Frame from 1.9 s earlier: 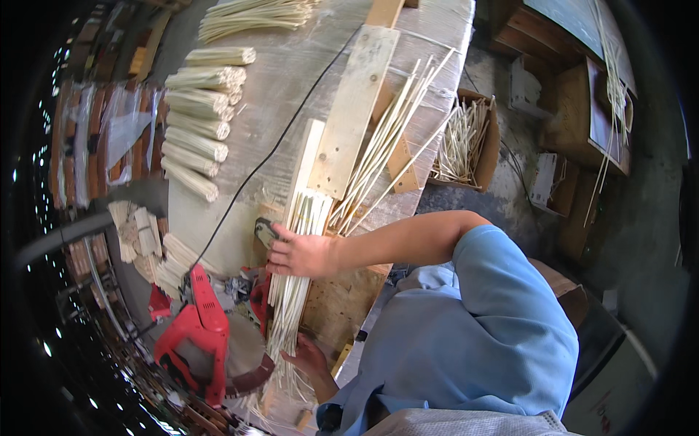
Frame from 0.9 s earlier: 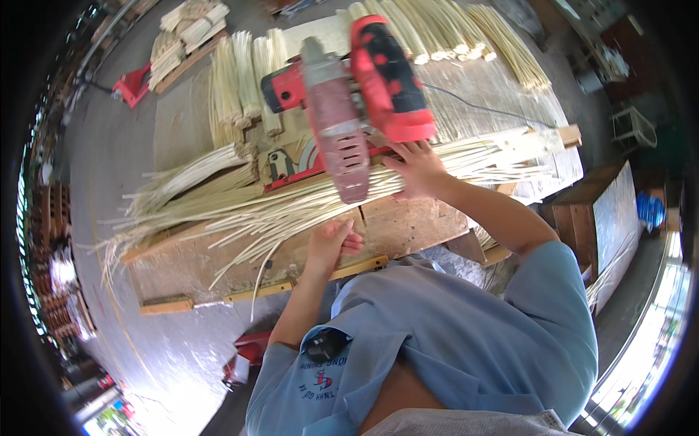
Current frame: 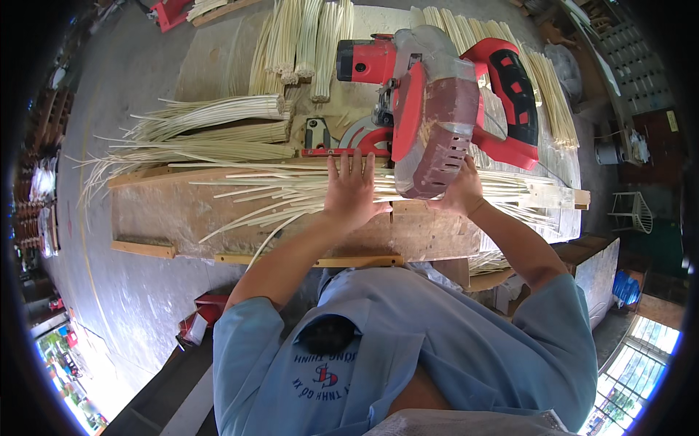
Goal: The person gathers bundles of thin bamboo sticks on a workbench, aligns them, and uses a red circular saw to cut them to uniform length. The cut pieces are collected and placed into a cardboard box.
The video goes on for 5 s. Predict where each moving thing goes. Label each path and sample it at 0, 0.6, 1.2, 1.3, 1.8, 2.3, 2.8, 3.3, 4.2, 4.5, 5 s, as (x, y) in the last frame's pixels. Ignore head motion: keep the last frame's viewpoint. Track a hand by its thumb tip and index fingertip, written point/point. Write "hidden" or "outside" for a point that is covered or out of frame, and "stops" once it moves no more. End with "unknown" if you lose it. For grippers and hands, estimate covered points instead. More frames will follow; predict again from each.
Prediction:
red circular miter saw: (437, 109) (437, 109) (437, 109) (437, 109) (437, 109) (437, 109) (437, 109) (437, 109) (437, 109) (437, 109) (416, 103)
bundle of uneven bamboo sticks: (325, 187) (325, 184) (321, 182) (322, 182) (314, 186) (306, 192) (314, 182) (303, 185) (344, 159) (331, 158) (322, 172)
left hand: (386, 209)/(368, 154) (383, 206)/(366, 145) (368, 211)/(355, 160) (368, 209)/(356, 161) (362, 206)/(356, 167) (364, 208)/(356, 174) (357, 199)/(356, 157) (358, 203)/(357, 162) (382, 189)/(381, 152) (381, 184)/(375, 147) (361, 186)/(353, 149)
right hand: (431, 200)/(433, 168) (432, 201)/(431, 168) (432, 201)/(429, 166) (431, 200)/(428, 165) (426, 205)/(427, 165) (425, 212)/(425, 171) (422, 202)/(424, 166) (418, 205)/(419, 166) (433, 182)/(451, 143) (452, 178)/(462, 137) (551, 63)/(535, 86)

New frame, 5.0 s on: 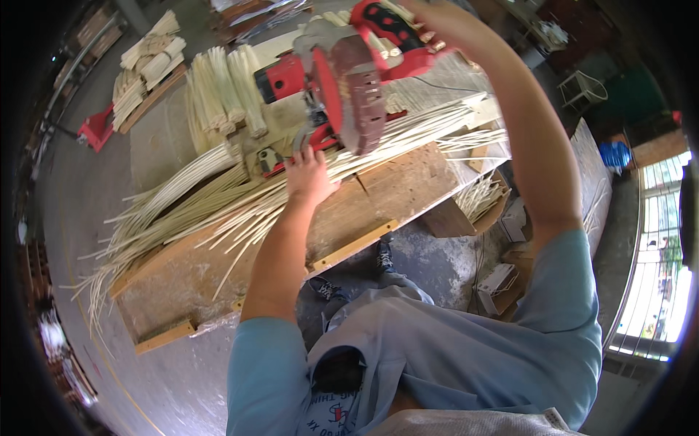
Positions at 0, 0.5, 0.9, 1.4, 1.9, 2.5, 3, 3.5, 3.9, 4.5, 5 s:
red circular miter saw: (344, 82) (348, 85) (357, 83) (356, 87) (357, 92) (359, 94) (360, 94) (358, 96) stops
right hand: outside/(429, 22) (363, 21)/(381, 35) (385, 24)/(395, 32) (394, 33)/(408, 37) (396, 41)/(411, 45) (396, 45)/(411, 48) (399, 47)/(413, 50) (399, 51)/(415, 56) (401, 54)/(415, 59) (404, 58)/(417, 64) (406, 59)/(420, 62)

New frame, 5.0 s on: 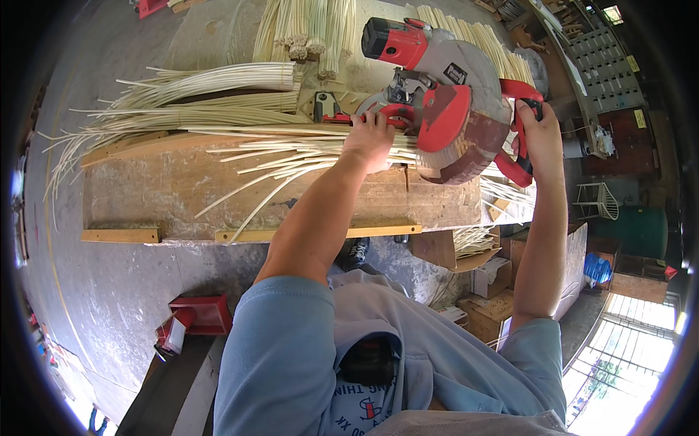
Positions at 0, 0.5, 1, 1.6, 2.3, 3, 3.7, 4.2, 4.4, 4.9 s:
right hand: (518, 99)/(522, 107) (517, 104)/(521, 111) (517, 106)/(520, 112) (515, 110)/(518, 116) (515, 113)/(519, 122) (514, 117)/(519, 129) (514, 119)/(517, 130) (512, 121)/(516, 134) stops

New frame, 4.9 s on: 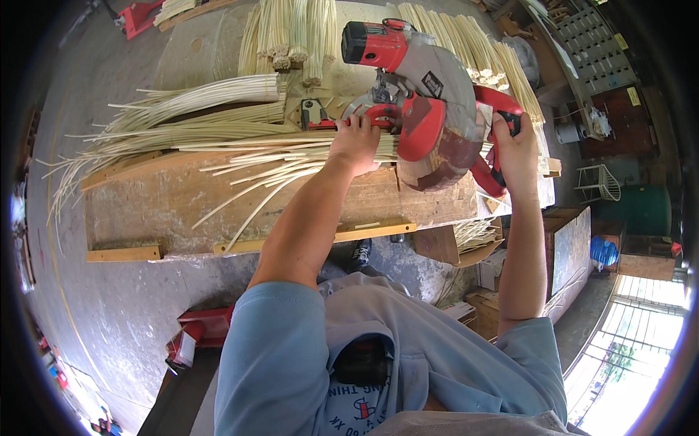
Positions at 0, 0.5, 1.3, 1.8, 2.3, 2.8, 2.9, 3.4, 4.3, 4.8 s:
right hand: (495, 115)/(502, 125) (494, 118)/(502, 129) (493, 123)/(499, 133) (492, 125)/(499, 135) (491, 129)/(498, 136) (489, 132)/(496, 140) (489, 133)/(496, 141) (487, 137)/(494, 142) (485, 143)/(492, 146) (490, 123)/(499, 130)

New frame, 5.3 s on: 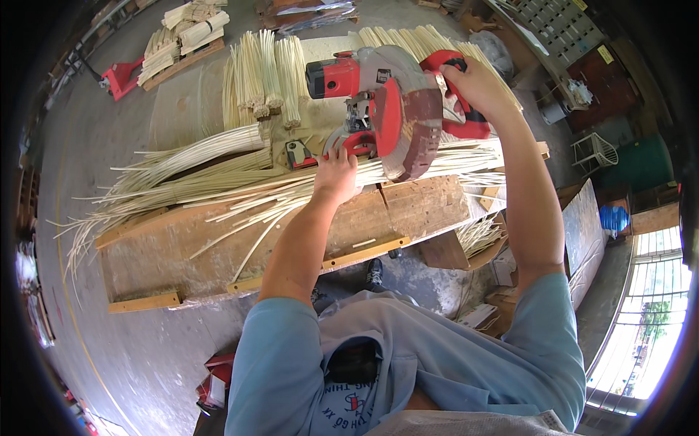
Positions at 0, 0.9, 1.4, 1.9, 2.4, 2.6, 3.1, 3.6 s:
red circular miter saw: (399, 109) (388, 91) stops
bundle of uneven bamboo sticks: (301, 191) (297, 193) (297, 200) (282, 206) (285, 206) (269, 217) (285, 211) (271, 232)
bundle of even-length bamboo sticks: (464, 159) (445, 163) (446, 199) (292, 144) (209, 81) (200, 97) (186, 106) (186, 106)
left hand: (357, 188)/(347, 161) (349, 191)/(337, 162) (351, 194)/(342, 163) (361, 195)/(355, 176) (356, 201)/(354, 175) (345, 200)/(341, 176) (333, 205)/(329, 184) (335, 224)/(330, 200)
right hand: (442, 66)/(449, 73) (466, 168)/(464, 145) (486, 200)/(487, 176) (317, 211)/(329, 170) (204, 104)/(229, 94) (206, 124)/(220, 108) (205, 211)/(201, 199) (342, 218)/(335, 190)

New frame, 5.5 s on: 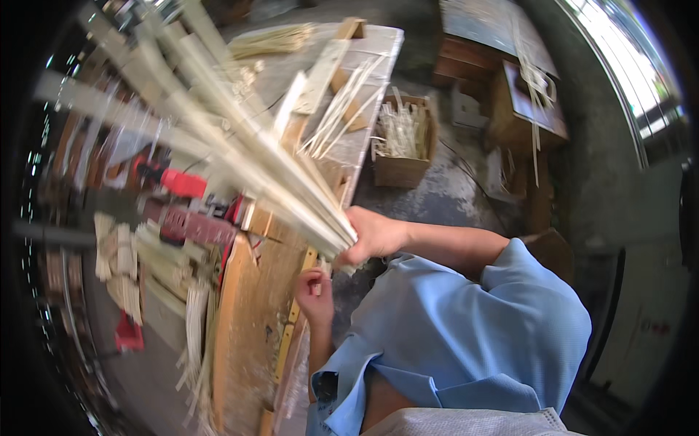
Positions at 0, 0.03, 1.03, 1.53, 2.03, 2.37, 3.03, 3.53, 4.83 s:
bundle of uneven bamboo sticks: (246, 153) (281, 138) (439, 95) (446, 104) (430, 95) (409, 91) (397, 86) (408, 88) (453, 46)
left hand: (325, 272)/(319, 273) (336, 268)/(330, 269) (414, 135)/(405, 134) (401, 115)/(391, 121) (405, 121)/(395, 121) (393, 100)/(388, 102) (408, 93)/(401, 90) (403, 112)/(398, 108) (415, 141)/(411, 138)
right hand: (343, 265)/(332, 249) (351, 252)/(342, 236) (432, 131)/(433, 129) (427, 140)/(429, 139) (411, 128)/(413, 127) (391, 118)/(394, 117) (383, 124)/(389, 121) (410, 75)/(411, 68) (465, 32)/(458, 35)

